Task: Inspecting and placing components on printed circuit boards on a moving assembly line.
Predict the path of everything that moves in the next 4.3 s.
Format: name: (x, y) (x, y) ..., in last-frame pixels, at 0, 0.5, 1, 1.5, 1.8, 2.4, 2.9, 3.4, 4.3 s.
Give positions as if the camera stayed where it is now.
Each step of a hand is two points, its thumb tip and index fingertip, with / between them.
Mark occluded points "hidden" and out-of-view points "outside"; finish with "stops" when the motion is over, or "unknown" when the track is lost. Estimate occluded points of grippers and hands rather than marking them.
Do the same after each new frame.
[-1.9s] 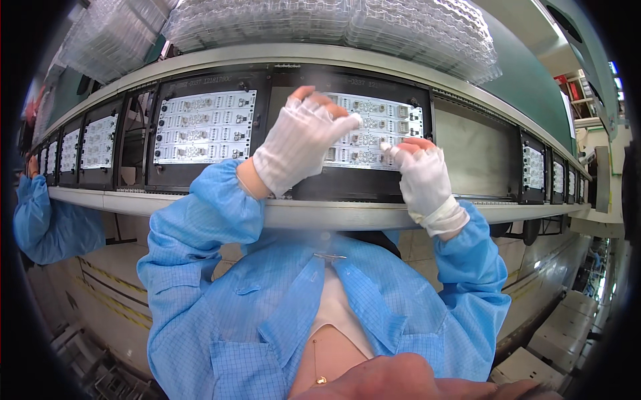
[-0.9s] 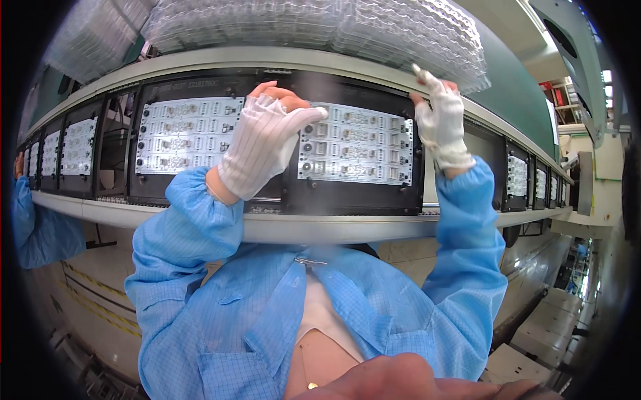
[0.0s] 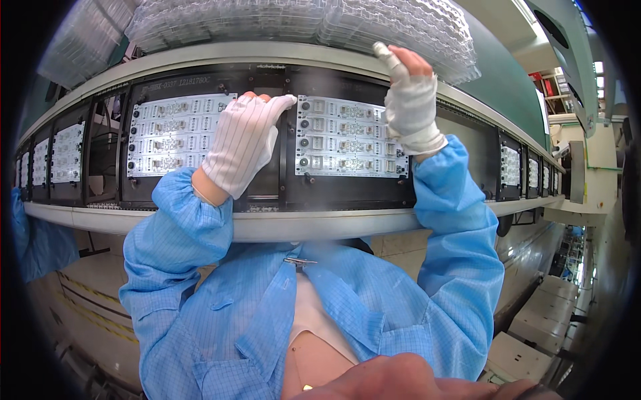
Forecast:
black carrier with white circuit board panel: (352, 138) (352, 138) (382, 141) (379, 141) (380, 169) (380, 169) (424, 147) (422, 145) (416, 141)
left hand: (270, 121)/(290, 101) (278, 125)/(292, 108) (300, 143)/(318, 126) (291, 140)/(307, 123) (310, 152)/(329, 136) (378, 174)/(376, 162) (357, 142)/(346, 132) (351, 131)/(344, 122) (343, 154)/(358, 128)
right hand: (388, 84)/(365, 56) (395, 104)/(370, 76) (348, 111)/(318, 82) (362, 62)/(333, 26) (355, 79)/(325, 51) (453, 114)/(443, 82) (427, 131)/(424, 101) (411, 141)/(400, 110) (450, 145)/(468, 122)

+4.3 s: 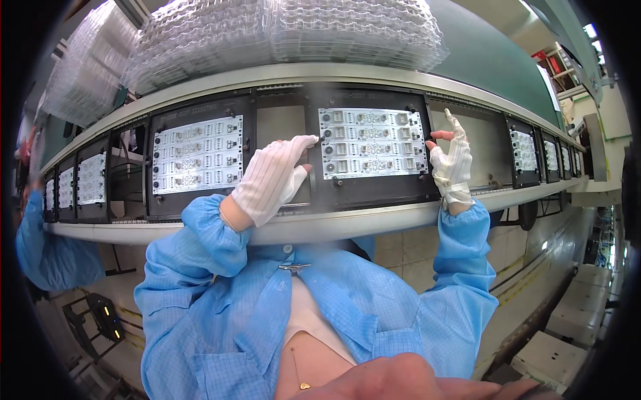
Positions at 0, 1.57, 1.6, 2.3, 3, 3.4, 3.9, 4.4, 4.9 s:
black carrier with white circuit board panel: (373, 143) (456, 154) (457, 153) (435, 140) stops
black carrier with white circuit board panel: (197, 154) (232, 176) (235, 175) (247, 152) stops
small white connector: hidden hidden hidden hidden hidden (339, 61) (329, 90) (313, 107) (309, 120)
left hand: (305, 167)/(314, 141) (178, 182)/(177, 163) (179, 176)/(179, 156) (137, 49)/(146, 32) (207, 131)/(220, 110) (220, 134)/(234, 118) (222, 128)/(236, 113) (230, 134)/(243, 122) (230, 128)/(234, 105)
right hand: (433, 143)/(448, 114) (501, 160)/(508, 133) (502, 159)/(508, 131) (443, 60)/(440, 32) (427, 16)/outside (360, 71)/(337, 31) (340, 99)/(333, 65) (326, 117)/(321, 72) (319, 123)/(288, 95)

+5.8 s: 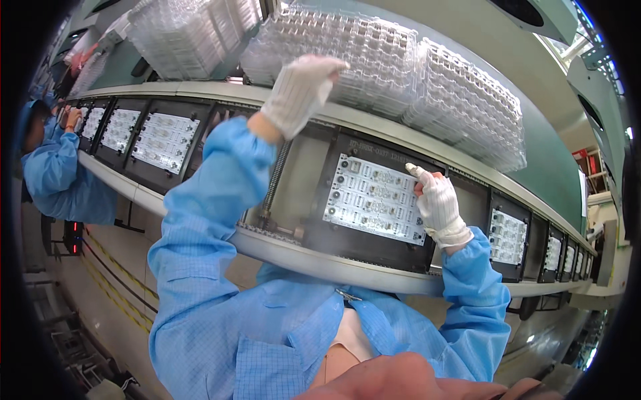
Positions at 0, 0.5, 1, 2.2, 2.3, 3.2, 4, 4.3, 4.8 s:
small white connector: hidden hidden hidden (450, 165) (448, 166) (427, 194) hidden hidden hidden
left hand: (335, 77)/(345, 68) (333, 23)/(348, 18) (354, 116)/(381, 106) (360, 177)/(381, 170) (362, 177)/(383, 172) (358, 158)/(377, 150) (359, 167)/(378, 161) (350, 160)/(367, 153) (351, 158)/(369, 153)
right hand: (423, 193)/(410, 170) (502, 141)/(497, 119) (513, 121)/(513, 105) (453, 173)/(459, 146) (451, 174)/(457, 148) (435, 199)/(420, 171) (435, 207)/(424, 187) (439, 212)/(441, 185) (436, 236)/(437, 213)

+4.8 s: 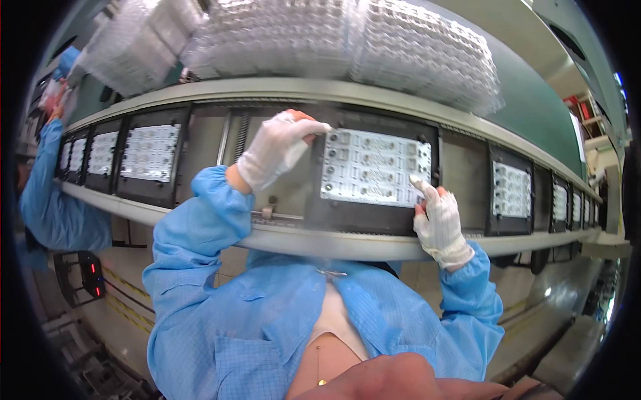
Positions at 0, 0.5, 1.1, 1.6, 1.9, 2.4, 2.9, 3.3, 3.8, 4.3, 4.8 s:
small white connector: hidden hidden hidden hidden hidden (475, 75) (424, 129) (399, 146) (388, 175) (388, 170) hidden
left hand: (307, 137)/(324, 128) (228, 17)/(236, 4) (270, 13)/(276, 7) (278, 88)/(299, 67) (270, 148)/(293, 129) (298, 176)/(314, 163) (300, 176)/(316, 163) (308, 172)/(322, 165) (309, 166)/(321, 150) (298, 152)/(310, 138) (271, 65)/(285, 50)
right hand: (422, 209)/(417, 182) (450, 194)/(459, 166) (443, 202)/(443, 168) (497, 70)/(499, 51) (479, 56)/(475, 41) (483, 79)/(484, 46) (433, 138)/(435, 103) (410, 155)/(405, 119) (399, 183)/(384, 149) (403, 179)/(380, 144) (405, 193)/(384, 169)

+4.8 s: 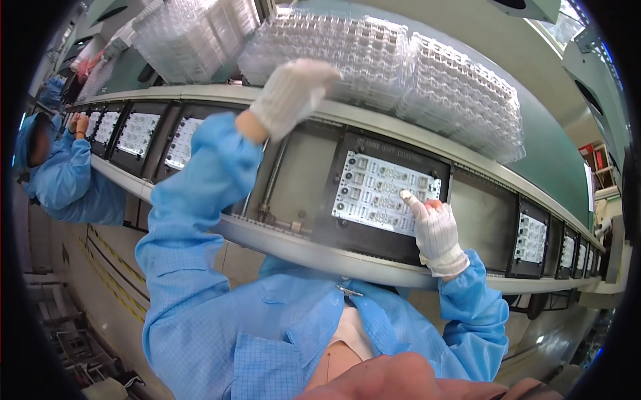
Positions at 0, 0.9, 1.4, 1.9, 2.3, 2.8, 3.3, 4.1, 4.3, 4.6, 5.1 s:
small white connector: hidden hidden hidden hidden (448, 166) (445, 165) (445, 164) (423, 224) (419, 227) (421, 226) hidden
left hand: (322, 82)/(337, 71) (311, 51)/(339, 35) (348, 210)/(363, 197) (337, 220)/(357, 208) (338, 214)/(356, 204) (335, 212)/(353, 204) (342, 212)/(364, 204) (336, 214)/(355, 204) (337, 217)/(358, 206) (341, 210)/(362, 199) (361, 179)/(380, 169)
right hand: (423, 217)/(408, 193) (492, 87)/(487, 67) (505, 122)/(509, 96) (469, 190)/(481, 178) (446, 171)/(457, 159) (443, 168)/(453, 156) (445, 167)/(454, 156) (431, 229)/(432, 194) (427, 232)/(419, 202) (431, 233)/(420, 202) (424, 234)/(413, 211)

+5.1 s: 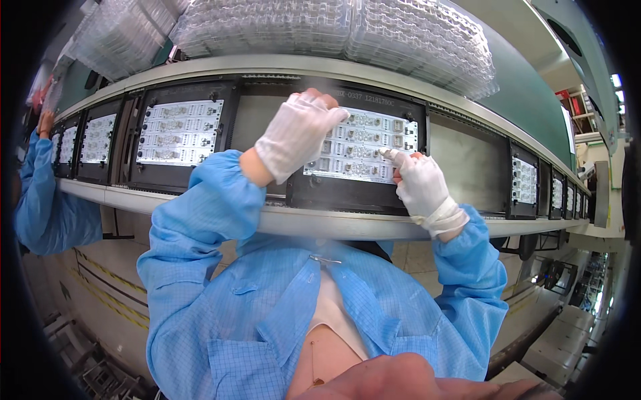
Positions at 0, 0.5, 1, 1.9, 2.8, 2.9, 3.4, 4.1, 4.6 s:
left hand: (322, 128)/(341, 114) (335, 128)/(351, 115) (337, 145)/(357, 137) (347, 162)/(365, 154) (330, 152)/(355, 142) (332, 153)/(355, 143) (327, 142)/(348, 137) (320, 132)/(345, 127) (322, 136)/(339, 118)
right hand: (401, 178)/(385, 155) (399, 140)/(386, 121) (414, 150)/(396, 130) (405, 172)/(391, 152) (409, 122)/(395, 95) (409, 126)/(392, 99) (423, 92)/(407, 65) (425, 102)/(402, 75) (419, 126)/(397, 101)

